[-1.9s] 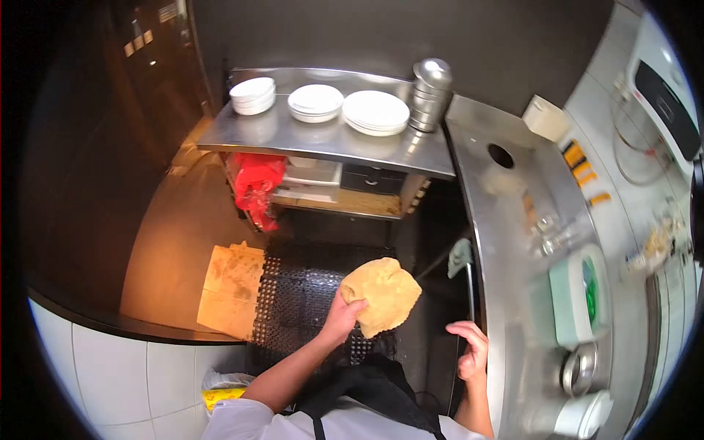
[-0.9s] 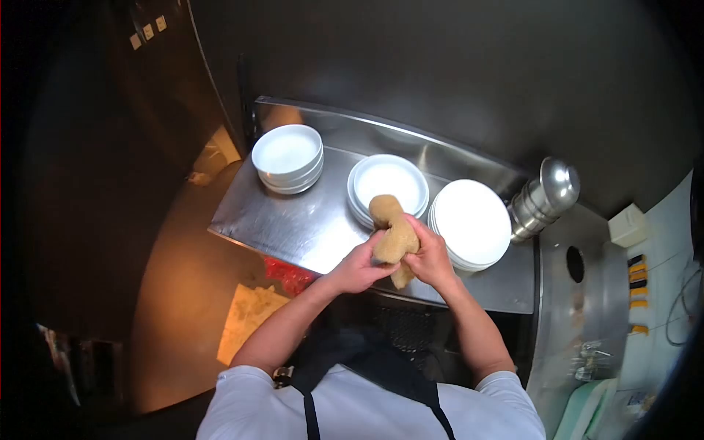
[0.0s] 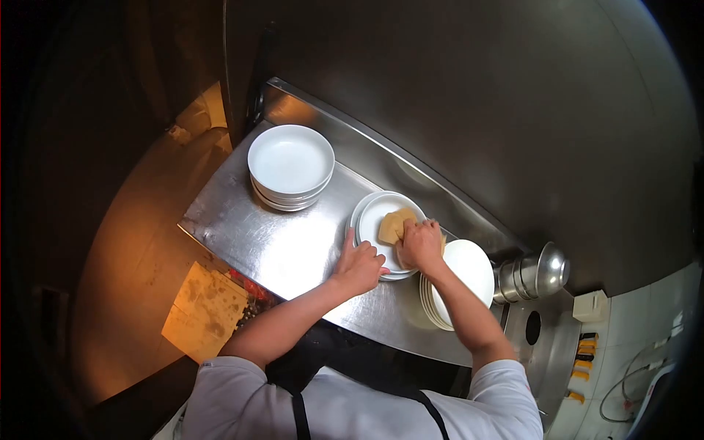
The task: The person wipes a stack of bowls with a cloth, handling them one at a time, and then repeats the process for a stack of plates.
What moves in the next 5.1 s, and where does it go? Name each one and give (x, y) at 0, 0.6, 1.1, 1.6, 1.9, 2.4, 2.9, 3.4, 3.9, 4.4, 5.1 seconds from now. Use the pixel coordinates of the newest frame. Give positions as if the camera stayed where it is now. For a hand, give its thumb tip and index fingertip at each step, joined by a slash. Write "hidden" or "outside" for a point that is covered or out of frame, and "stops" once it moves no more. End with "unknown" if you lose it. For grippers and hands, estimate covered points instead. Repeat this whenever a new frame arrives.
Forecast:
tan cloth: (399, 227) (367, 222) (377, 235) (377, 231) (454, 250) (488, 284) (435, 261) (467, 253) (446, 271) (431, 260) (403, 258)
small white bowl: (392, 231) (392, 231) (392, 231) (392, 231) (392, 231) (416, 234) (417, 213) (419, 211) (424, 210) (408, 179) (415, 179)
left hand: (386, 272)/(376, 267) (386, 276)/(376, 264) (386, 280)/(377, 256) (388, 277)/(357, 226) (389, 277)/(385, 245) (422, 251)/(404, 255) (412, 223)/(420, 236) (429, 232)/(427, 243) (419, 252)/(416, 210) (384, 185)/(401, 168) (438, 243)/(423, 218)
right hand: (403, 241)/(407, 230) (366, 238)/(371, 221) (381, 240)/(392, 237) (372, 231)/(373, 224) (480, 245)/(464, 227) (488, 291)/(494, 277) (419, 267)/(449, 249) (426, 277)/(459, 248) (485, 240)/(459, 214) (467, 245)/(447, 223) (435, 237)/(414, 224)

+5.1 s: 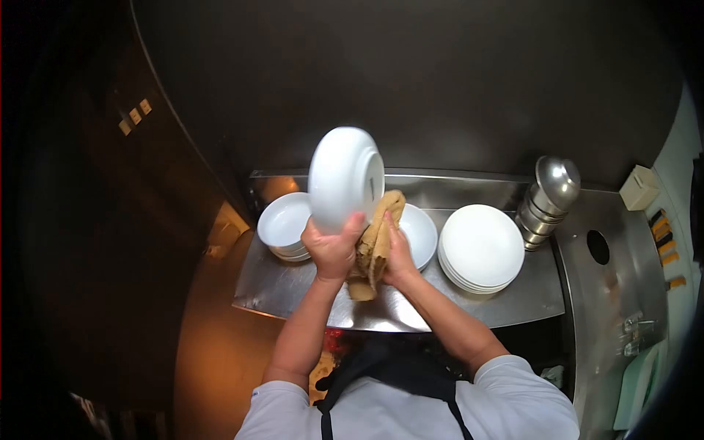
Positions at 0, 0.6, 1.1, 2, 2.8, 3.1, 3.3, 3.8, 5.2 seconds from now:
tan cloth: (375, 242) (421, 241) (428, 241) (437, 226) (406, 247) (388, 243) (387, 232) (371, 272) (420, 252)
small white bowl: (345, 181) (282, 206) (287, 213) stops
wide shallow white bowl: (416, 234) (416, 234) (416, 234) (372, 240) (367, 248) (364, 250) (368, 252) (376, 247) (381, 251)
left hand: (360, 212)/(344, 202) (310, 232)/(292, 225) (311, 234)/(296, 230) (395, 284)/(391, 275) (390, 294)/(385, 287) (391, 294)/(375, 289) (395, 295)/(375, 288) (395, 289)/(356, 272) (334, 379)/(332, 367)
right hand: (387, 213)/(372, 213) (446, 221)/(430, 214) (454, 223)/(441, 216) (452, 210)/(449, 202) (392, 260)/(404, 250) (382, 239)/(387, 235) (376, 251)/(378, 221) (367, 266)/(365, 263) (432, 238)/(418, 240)

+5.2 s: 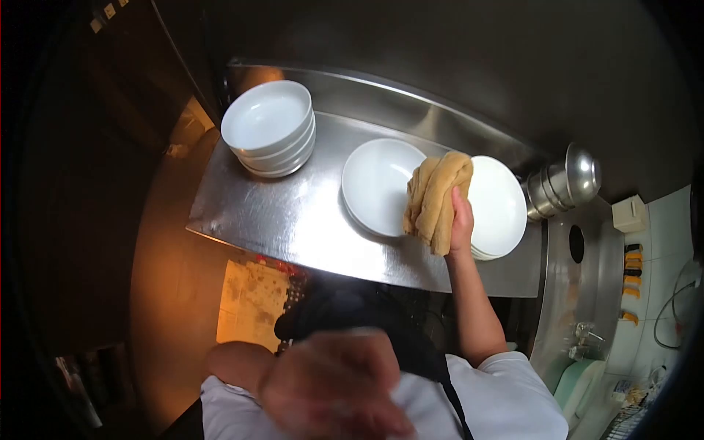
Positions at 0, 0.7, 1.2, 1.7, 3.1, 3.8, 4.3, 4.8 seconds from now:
tan cloth: (437, 200) (450, 206) (389, 176) (447, 199) (486, 205) (481, 142) (503, 119) (497, 180)
wide shallow white bowl: (384, 186) (384, 186) (384, 186) (384, 186) (451, 177) (454, 155) (441, 169) (437, 154)
left hand: (376, 422)/(378, 414) outside (390, 242)/(340, 197) (392, 240)/(386, 189) (435, 213)/(431, 202) (435, 211)/(434, 199) (425, 223)/(423, 212) (362, 192)/(380, 127)
right hand: (457, 188)/(437, 183) (476, 195)/(452, 186) (370, 174)/(379, 152) (474, 184)/(452, 175) (466, 224)/(494, 199) (480, 137)/(475, 123) (501, 114)/(493, 73) (519, 138)/(475, 122)

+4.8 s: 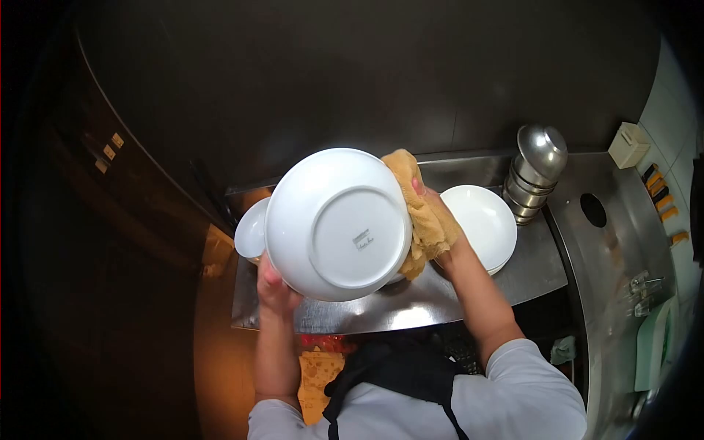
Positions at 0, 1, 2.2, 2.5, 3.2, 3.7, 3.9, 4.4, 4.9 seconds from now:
tan cloth: (419, 214) (377, 245) (401, 251) (402, 251) (419, 247) (423, 259) (425, 266) (431, 280) (426, 264)
wide shallow white bowl: (339, 224) (310, 215) (318, 305) (321, 300) (332, 282) (331, 281) (331, 279) (334, 261) (340, 231)
wide shallow white bowl: (399, 260) (399, 260) (373, 240) (375, 239) (396, 233) (400, 243) (405, 248) (412, 259) (405, 263)
left hand: (287, 265)/(298, 223) (318, 256)/(312, 246) (324, 342)/(331, 335) (326, 337)/(333, 329) (335, 321)/(342, 312) (330, 314)/(338, 309) (327, 312)/(335, 307) (337, 296)/(344, 288) (352, 265)/(353, 253)
right hand: (413, 175)/(387, 179) (364, 245)/(376, 217) (373, 258)/(379, 243) (375, 257)/(384, 243) (393, 250)/(404, 239) (396, 259)/(407, 250) (399, 266)/(411, 257) (402, 279)/(417, 269) (417, 257)/(426, 245)

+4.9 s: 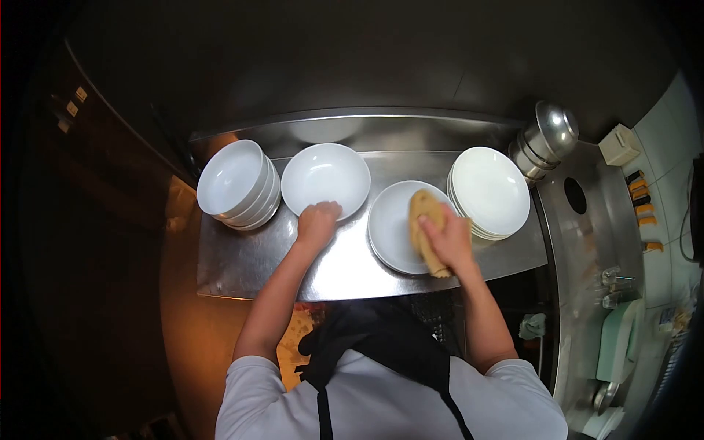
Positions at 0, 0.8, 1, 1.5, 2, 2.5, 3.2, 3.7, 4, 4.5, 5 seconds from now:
tan cloth: (431, 229) (431, 203) (425, 254) (411, 205) (414, 207) (385, 249) (399, 197) (412, 245) (434, 216) (497, 228) (506, 230)
wide shallow white bowl: (407, 225) (400, 228) (404, 222) (402, 232) (401, 230) (408, 223) (405, 228) (407, 220) (398, 222) (410, 227) (433, 230)
left hand: (337, 222)/(338, 208) (396, 275)/(393, 267) (397, 274)/(394, 267) (402, 277)/(384, 267) (405, 273)/(365, 242) (406, 268)/(353, 231) (405, 272)/(386, 261) (405, 270)/(383, 254) (402, 271)/(390, 241) (407, 278)/(407, 258) (422, 259)/(417, 255)
right hand: (423, 220)/(431, 207) (411, 221)/(408, 199) (404, 253)/(413, 242) (385, 222)/(395, 190) (405, 221)/(404, 194) (370, 257)/(372, 239) (384, 219)/(372, 191) (391, 248)/(396, 233) (449, 208)/(438, 202) (524, 222)/(508, 210) (517, 229)/(513, 216)

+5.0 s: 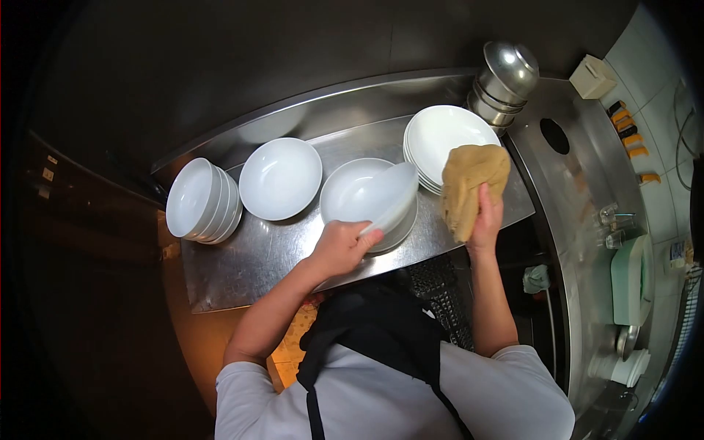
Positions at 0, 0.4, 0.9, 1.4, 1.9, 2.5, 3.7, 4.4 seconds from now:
tan cloth: (471, 187) (398, 184) (399, 141) (330, 197) (375, 166) (371, 167) (344, 188) (398, 192)
wide shallow white bowl: (386, 203) (351, 187) (346, 179) (297, 154) (276, 162) (274, 144) (258, 161) (288, 173)
left hand: (379, 237)/(375, 233) (358, 202)/(354, 186) (356, 216)/(349, 192) (309, 206)/(301, 186) (271, 244)/(251, 203) (234, 202)/(223, 151) (204, 204)/(211, 173) (294, 213)/(299, 205)
right hand: (482, 184)/(476, 170) (383, 197)/(392, 174) (378, 153)/(386, 128) (322, 225)/(312, 194) (369, 117)/(343, 120) (379, 121)/(354, 114) (344, 149)/(324, 149) (411, 173)/(403, 161)

